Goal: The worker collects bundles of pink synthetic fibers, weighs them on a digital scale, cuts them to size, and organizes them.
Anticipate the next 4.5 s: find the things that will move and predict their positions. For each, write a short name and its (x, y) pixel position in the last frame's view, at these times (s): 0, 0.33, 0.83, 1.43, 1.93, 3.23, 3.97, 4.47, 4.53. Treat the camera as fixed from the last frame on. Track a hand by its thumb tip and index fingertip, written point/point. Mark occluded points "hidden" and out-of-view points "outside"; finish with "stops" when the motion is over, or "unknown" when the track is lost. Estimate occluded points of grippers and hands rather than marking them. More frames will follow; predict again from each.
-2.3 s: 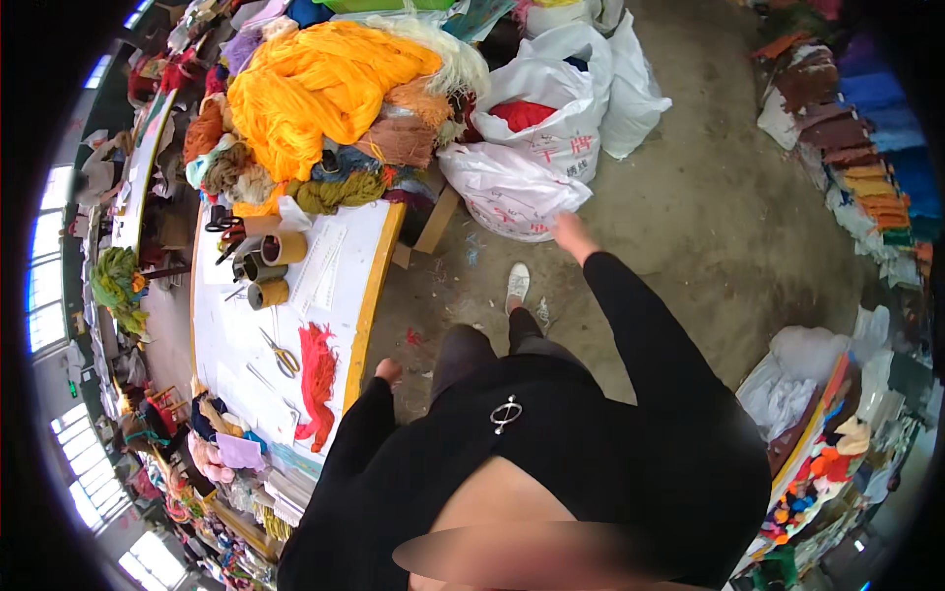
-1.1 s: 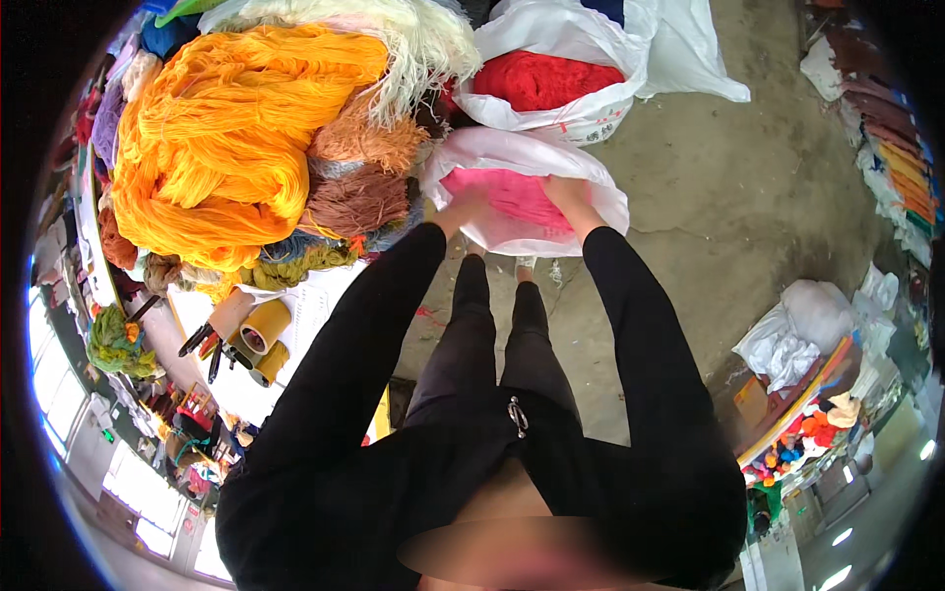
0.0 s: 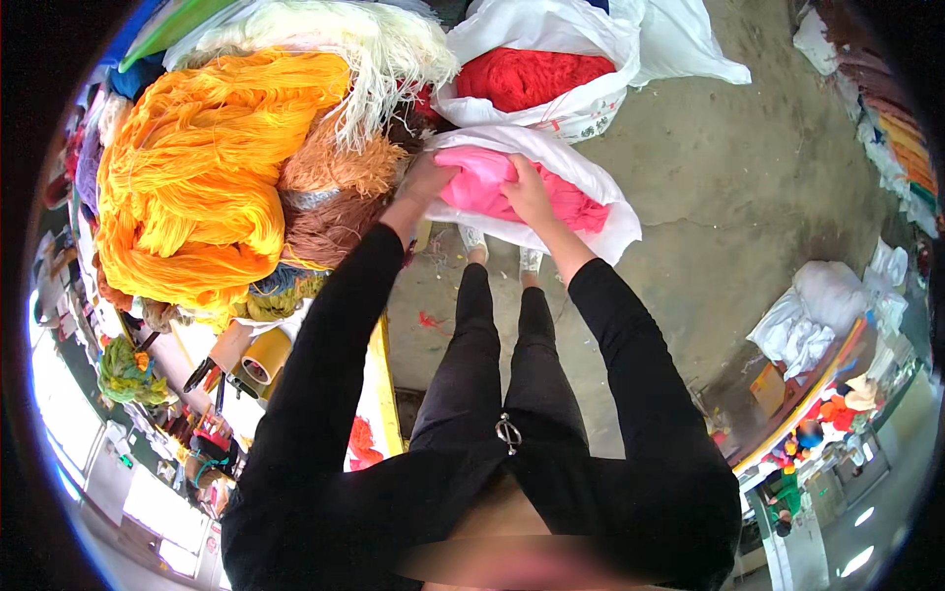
pink yarn skein: (478, 177) (490, 213) (534, 275) (695, 381) (688, 427) (751, 463) (791, 444) stops
pink yarn skein: (561, 204) (561, 204) (561, 204) (535, 205) (689, 554) (752, 463) (786, 437) stops
left hand: (461, 174)/(456, 155) (494, 249)/(490, 227) (508, 216)/(501, 200) (475, 152)/(474, 140) (695, 537)/(717, 497) (767, 513)/(770, 512) (802, 409)/(800, 406) (797, 392)/(796, 390) (797, 401)/(795, 400)
right hand: (505, 185)/(509, 161) (524, 237)/(518, 223) (553, 304)/(555, 296) (732, 546)/(705, 536) (705, 528)/(721, 491) (694, 494)/(693, 489) (715, 473)/(715, 470) (738, 470)/(737, 467) (737, 473)/(736, 470)

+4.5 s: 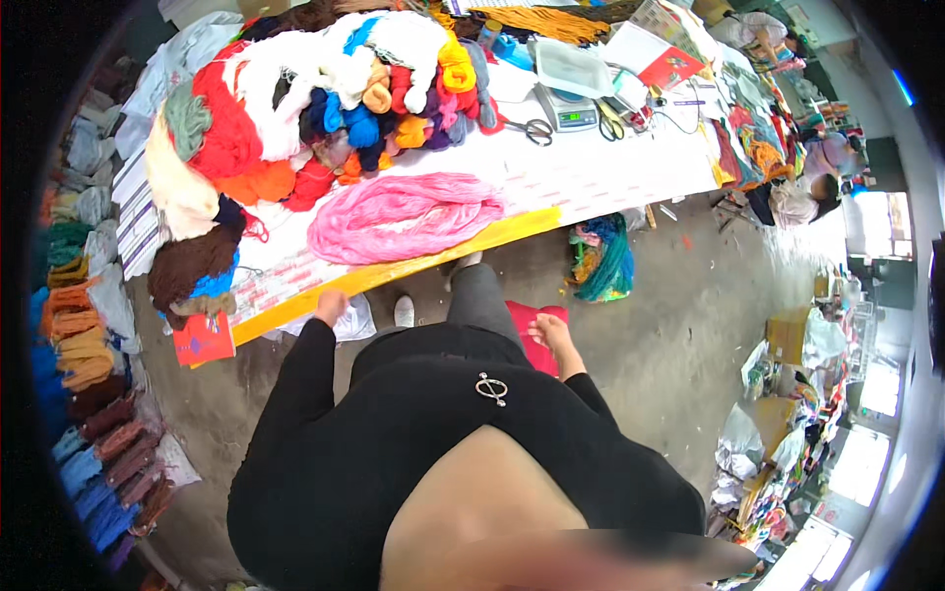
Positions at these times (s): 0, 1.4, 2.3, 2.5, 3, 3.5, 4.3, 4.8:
small white paper: hidden hidden hidden hidden (650, 117) (643, 119) (598, 163) (563, 174)
left hand: (346, 292)/(348, 298) (633, 114)/(634, 108) (629, 92)/(629, 95) (630, 92)/(630, 96) (657, 120)/(641, 117) (639, 117)/(635, 124) (600, 153)/(582, 151) (497, 194)/(493, 197)
right hand: (541, 317)/(537, 315) (640, 107)/(635, 103) (625, 99)/(625, 107) (630, 107)/(627, 114) (652, 131)/(652, 136) (645, 127)/(648, 126) (590, 156)/(588, 157) (567, 176)/(562, 175)

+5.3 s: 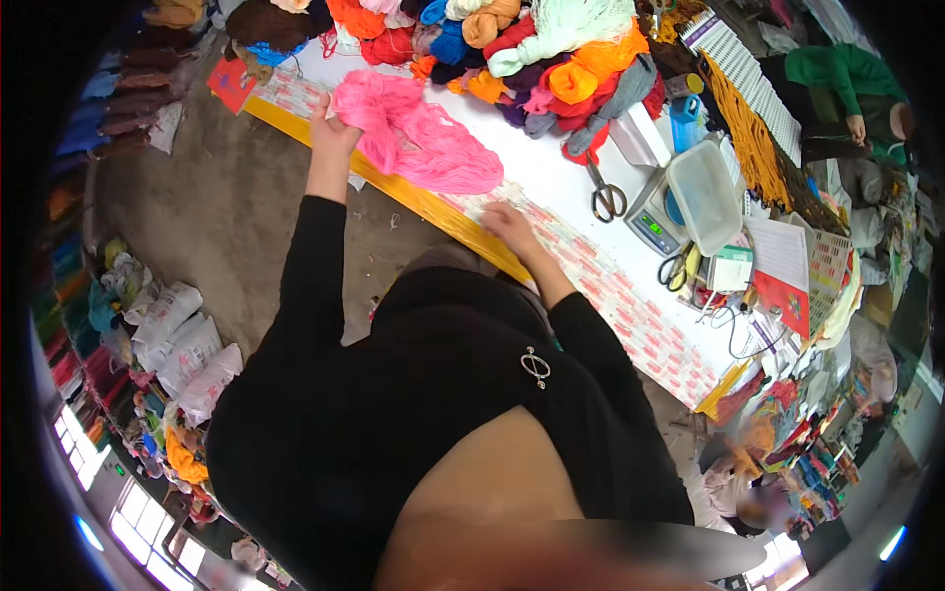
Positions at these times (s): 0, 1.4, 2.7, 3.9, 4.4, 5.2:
pink yarn skein: (402, 127) (683, 319) (680, 374) (650, 407) (622, 396) (727, 442)
black-handled scissors: (676, 267) (676, 267) (676, 267) (676, 267) (675, 261) (569, 359)
left hand: (329, 96)/(345, 84) (628, 160)/(626, 137) (677, 394)/(693, 379) (612, 416)/(603, 406) (544, 428)/(545, 394) (557, 280)/(519, 285)
right hand: (483, 218)/(483, 211) (731, 348)/(748, 339) (732, 433)/(745, 385) (673, 369)/(660, 354) (659, 265)/(674, 262) (545, 362)/(529, 345)

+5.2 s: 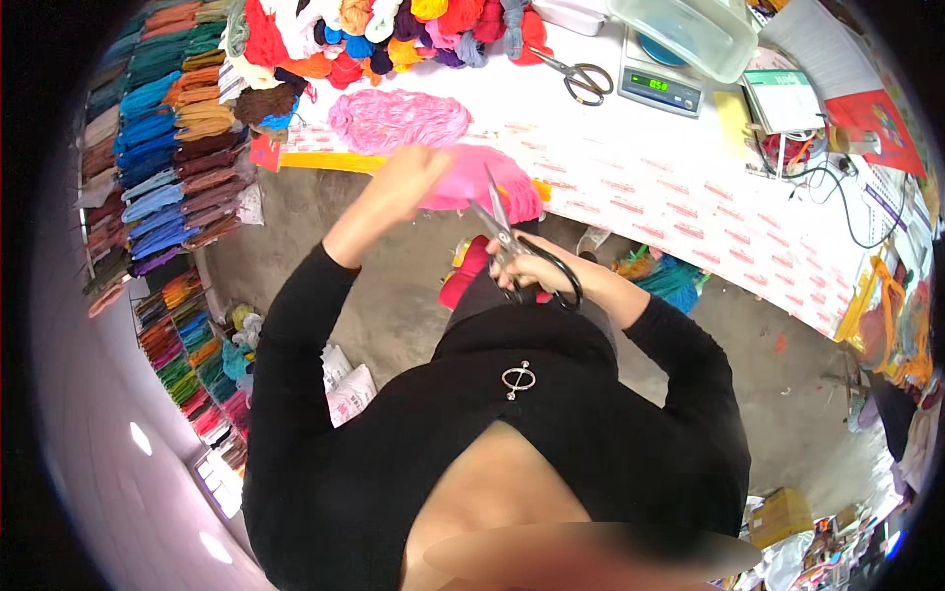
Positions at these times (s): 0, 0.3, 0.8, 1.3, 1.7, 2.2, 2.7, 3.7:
pink yarn skein: (480, 180) (483, 203) (496, 248) (498, 265) (377, 361) (384, 376) (382, 374) (368, 374)
black-handled scissors: (517, 248) (509, 241) (525, 268) (537, 272) (612, 238) (592, 253) (596, 257) (574, 240)
left hand: (451, 156)/(431, 182) (463, 204)/(445, 219) (484, 270)/(469, 275) (471, 300)/(455, 303) (228, 418)/(240, 421) (233, 531)/(243, 531) (230, 531)/(243, 532) (221, 528)/(238, 534)
right hand: (510, 268)/(491, 253) (505, 257)/(499, 260) (518, 289)/(521, 295) (524, 296)/(532, 303) (596, 242)/(603, 229) (582, 257)/(588, 244) (587, 264)/(588, 250) (558, 261)/(558, 251)

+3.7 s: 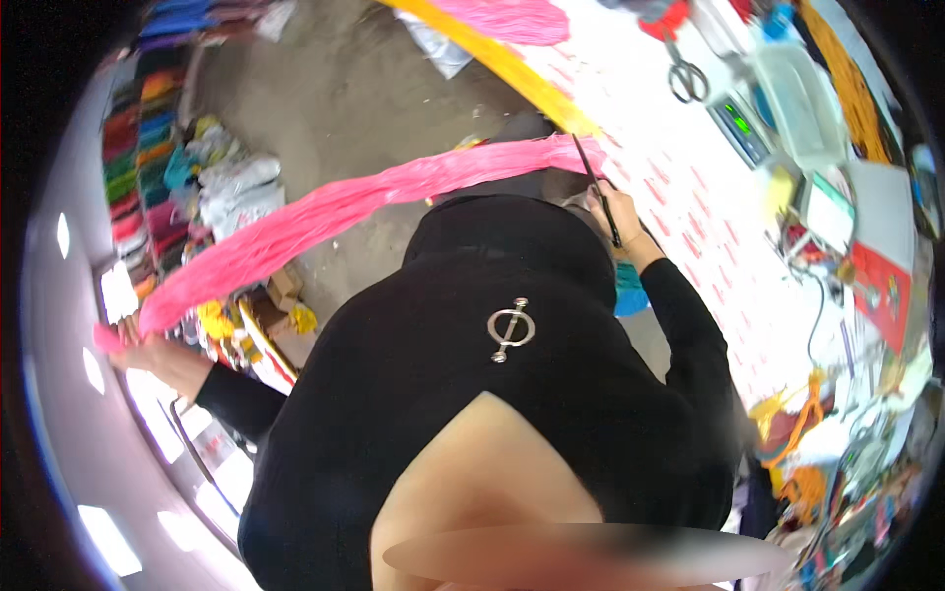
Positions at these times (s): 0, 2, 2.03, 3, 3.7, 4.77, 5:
pink yarn skein: (340, 204) (399, 101) (410, 100) (641, 91) (801, 366) (779, 331) (779, 331)
black-handled scissors: (598, 192) (557, 135) (579, 129) (692, 195) stops
left hand: (99, 332)/(115, 344) (291, 14)/(296, 51) (302, 8)/(310, 46) unknown
right hand: (586, 197)/(590, 189) (532, 138)/(529, 140) (554, 122)/(547, 127) (693, 279)/(653, 275) (777, 311)/(779, 327) (574, 70)/(573, 77) (562, 38)/(570, 51)

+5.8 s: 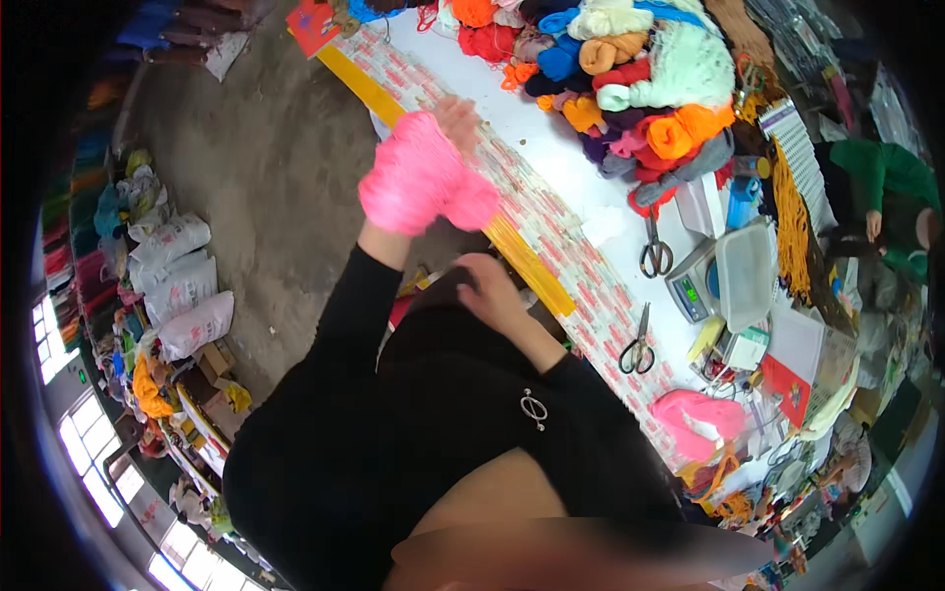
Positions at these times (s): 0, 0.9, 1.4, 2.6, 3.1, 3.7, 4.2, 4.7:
pink yarn skein: (421, 177) (541, 307) (566, 326) (589, 404) (584, 461) (609, 438) (560, 465) (539, 392)
left hand: (453, 124)/(467, 107) (527, 269)/(532, 233) (427, 259)/(417, 230) (547, 356)/(558, 309) (585, 446)/(601, 440) (560, 467)/(559, 457) (598, 458)/(607, 436) (532, 410)/(524, 407)
right hand: (463, 288)/(462, 263) (627, 341)/(666, 322) (720, 380)/(742, 344) (643, 439)/(687, 407) (626, 508)/(643, 404) (657, 419)/(661, 380) (559, 453)/(537, 458) (627, 357)/(646, 345)

